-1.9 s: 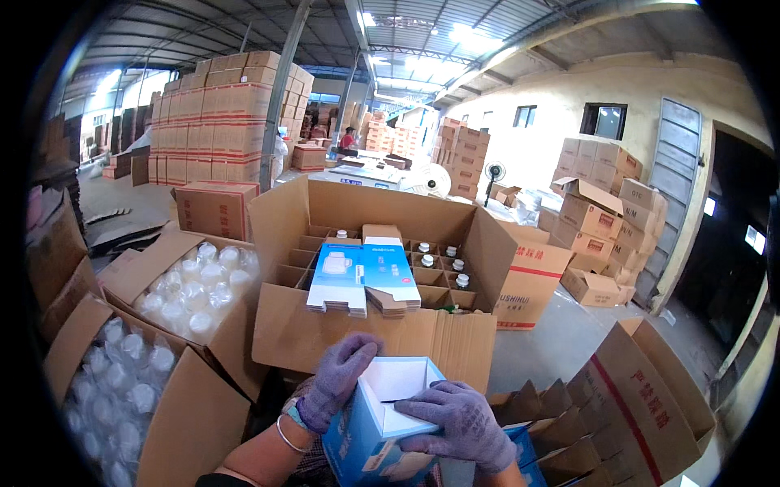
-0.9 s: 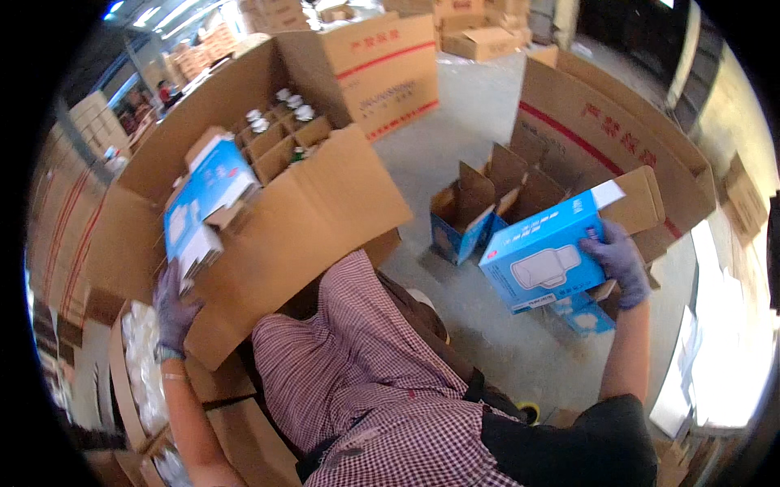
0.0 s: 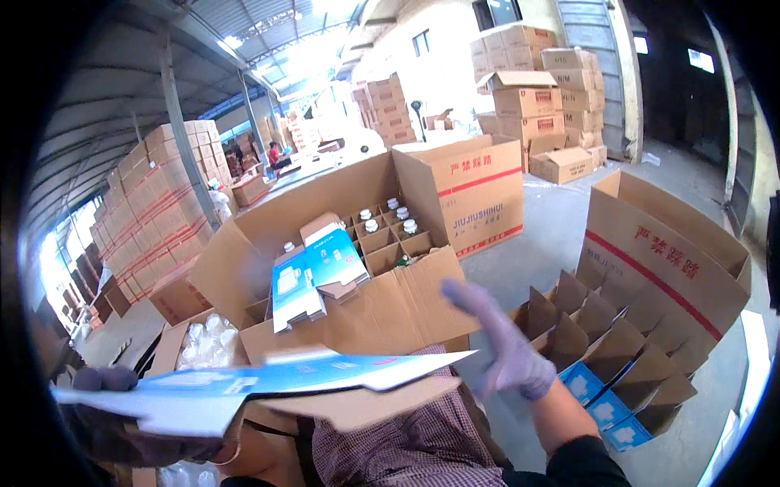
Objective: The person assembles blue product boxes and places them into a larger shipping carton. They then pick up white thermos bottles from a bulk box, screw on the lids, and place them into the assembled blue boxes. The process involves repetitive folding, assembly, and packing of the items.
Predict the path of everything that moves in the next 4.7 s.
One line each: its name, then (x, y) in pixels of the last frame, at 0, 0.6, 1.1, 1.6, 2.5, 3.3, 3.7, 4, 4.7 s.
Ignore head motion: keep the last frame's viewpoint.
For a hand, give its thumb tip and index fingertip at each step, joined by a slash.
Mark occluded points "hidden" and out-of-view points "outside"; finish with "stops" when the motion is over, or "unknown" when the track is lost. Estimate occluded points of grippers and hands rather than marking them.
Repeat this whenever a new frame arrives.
blue product box: (262, 384) (320, 441) (352, 419) (365, 411) (610, 355) (555, 365) (586, 393) stops
blue product box: (314, 274) (314, 274) (314, 274) (314, 274) (314, 274) (222, 364) (271, 463) (342, 451) (347, 415)
left hand: (159, 399)/(102, 369) (226, 459)/(263, 417) (334, 371)/(318, 352) (313, 359)/(327, 355) (294, 349)/(278, 308) (98, 322)/(74, 296) (131, 347)/(118, 326) (189, 405)/(233, 378) (311, 376)/(312, 343)
right hand: (464, 386)/(454, 294) (396, 404)/(378, 349) (355, 445)/(349, 354) (385, 446)/(360, 401) (634, 369)/(639, 351) (530, 345)/(554, 325) outside (371, 444)/(380, 344) (343, 457)/(313, 385)

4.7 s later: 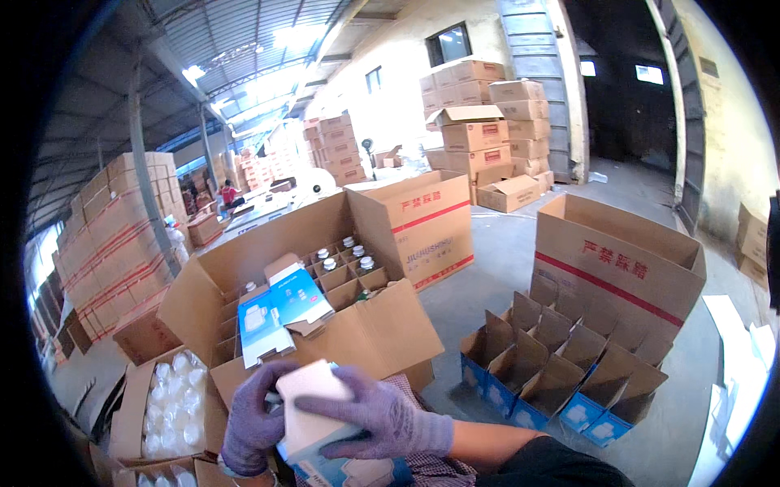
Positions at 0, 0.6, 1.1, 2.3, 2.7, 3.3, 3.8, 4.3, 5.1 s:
blue product box: (335, 432) (340, 469) (520, 356) (584, 413) stops
blue product box: (280, 313) (280, 313) (280, 313) (291, 386) (300, 440) (361, 437) (348, 441) (336, 448) outside
left hand: (297, 399)/(295, 369) (262, 440)/(287, 425) (296, 363)/(264, 326) (96, 333)/(90, 315) (128, 365)/(121, 355) (263, 418)/(275, 422) (310, 375)/(307, 359) (295, 409)/(300, 404) outside/(420, 464)
right hand: (339, 469)/(305, 402) (363, 415)/(317, 402) (547, 289)/(524, 284) outside/(404, 365) outside/(296, 446) (422, 341)/(379, 332) (343, 438)/(318, 361) (336, 441)/(327, 364) (358, 369)/(337, 368)

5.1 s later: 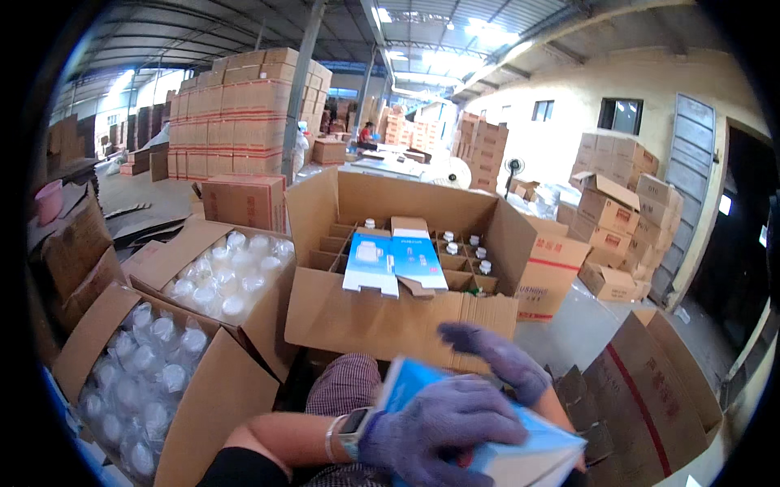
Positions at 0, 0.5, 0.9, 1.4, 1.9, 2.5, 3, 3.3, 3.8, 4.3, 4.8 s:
blue product box: (475, 432) (659, 446) outside outside hidden hidden hidden hidden hidden hidden hidden
blue product box: (394, 261) (394, 261) (393, 258) (451, 210) (455, 413) (425, 391) (402, 393) (402, 393) (493, 415) (509, 394) (493, 417)
left hand: (484, 485)/(520, 432) (343, 300)/(352, 258) (330, 250)/(338, 243) (255, 112)/(230, 65) (319, 267)/(299, 232) (394, 345)/(379, 360) (391, 302)/(401, 277) (382, 330)/(392, 329) (433, 372)/(440, 330) (343, 306)/(358, 278) (331, 297)/(346, 281)
right hand: (474, 343)/(450, 333) (682, 471)/(682, 467) outside (577, 460)/(601, 455) outside/(479, 430) (520, 377)/(515, 334) (416, 419)/(429, 363) (424, 432)/(424, 389) (560, 359)/(550, 337) (495, 387)/(499, 382) (468, 413)/(475, 409)

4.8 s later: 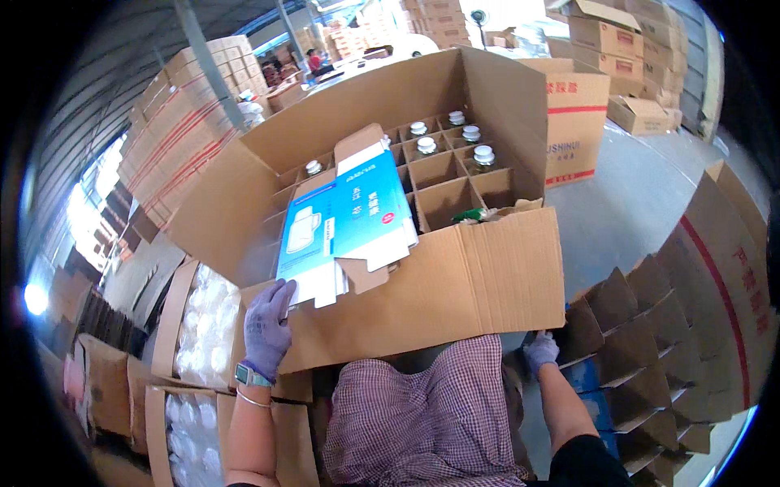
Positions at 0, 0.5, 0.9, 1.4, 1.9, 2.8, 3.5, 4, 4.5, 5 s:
blue product box: (344, 225) (265, 404) hidden outside (391, 476) (622, 442) (580, 384) hidden hidden hidden
blue product box: hidden (341, 216) (341, 216) (341, 216) (341, 216) (341, 216) (347, 219) outside outside outside
left hand: (285, 313)/(290, 284) (169, 480)/(154, 444) unknown
right hand: (533, 340)/(540, 331) (489, 395)/(536, 304) unknown

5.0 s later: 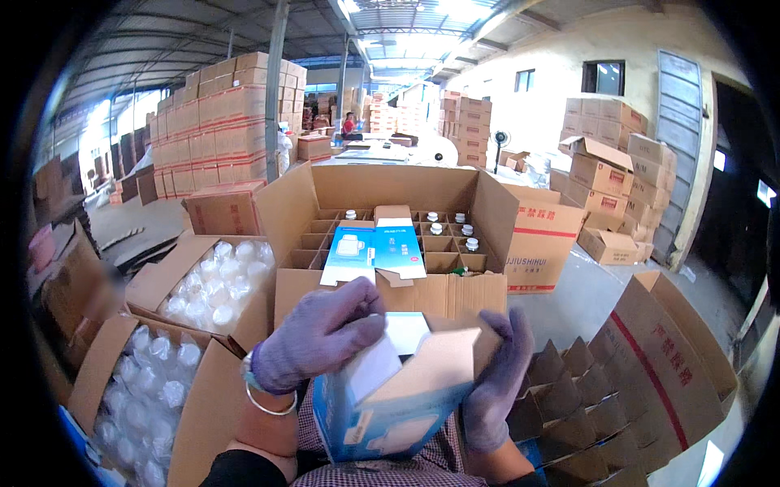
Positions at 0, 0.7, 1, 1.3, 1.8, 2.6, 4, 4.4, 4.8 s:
blue product box: (396, 390) (364, 384) (370, 383) (465, 451) (576, 470) hidden hidden hidden hidden
blue product box: (374, 251) (374, 251) (374, 251) (374, 251) (374, 251) (385, 373) (378, 392) (388, 394) (508, 453)
left hand: (381, 323)/(372, 315) (363, 302)/(355, 281) (355, 339)/(367, 327) (434, 480)/(461, 423) (306, 285)/(315, 264) (166, 290)/(145, 225) (398, 322)/(404, 284) (364, 326)/(370, 318) (429, 485)/(457, 420)
right hand: (453, 378)/(510, 315) (398, 408)/(400, 353) (485, 380)/(448, 334) (443, 370)/(437, 357) (580, 480)/(590, 471) (484, 436)/(495, 363) (395, 376)/(413, 313) (421, 422)/(399, 367) (450, 357)/(439, 349)

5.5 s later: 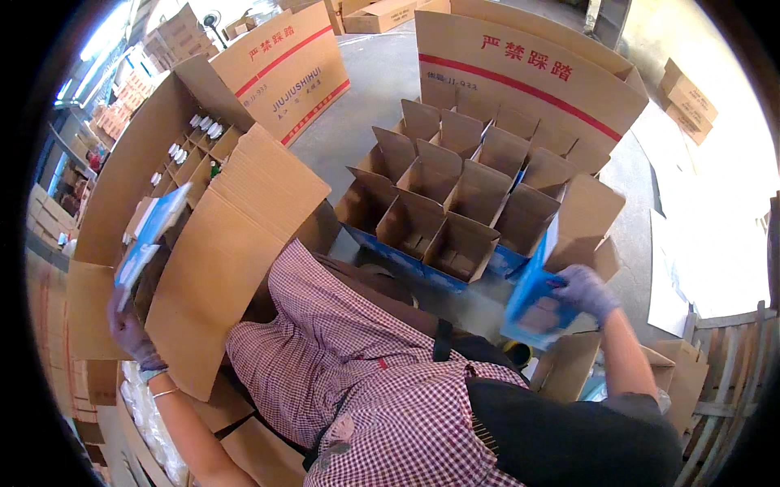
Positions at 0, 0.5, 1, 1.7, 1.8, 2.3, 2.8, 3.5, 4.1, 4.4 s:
blue product box: (555, 280) (509, 269) hidden hidden hidden hidden hidden (510, 273) (510, 273) hidden
blue product box: (149, 237) (90, 345) (240, 478) (227, 433) (223, 430) (242, 402) (391, 433) (584, 290) (548, 297) hidden
right hand: (554, 295)/(557, 290) (472, 295)/(481, 285) outside/(216, 475) (291, 439)/(201, 311) (302, 439)/(222, 378) (295, 410)/(233, 363) (258, 319)/(248, 304) (580, 296)/(586, 291) (496, 296)/(514, 285) (330, 313)/(296, 284)

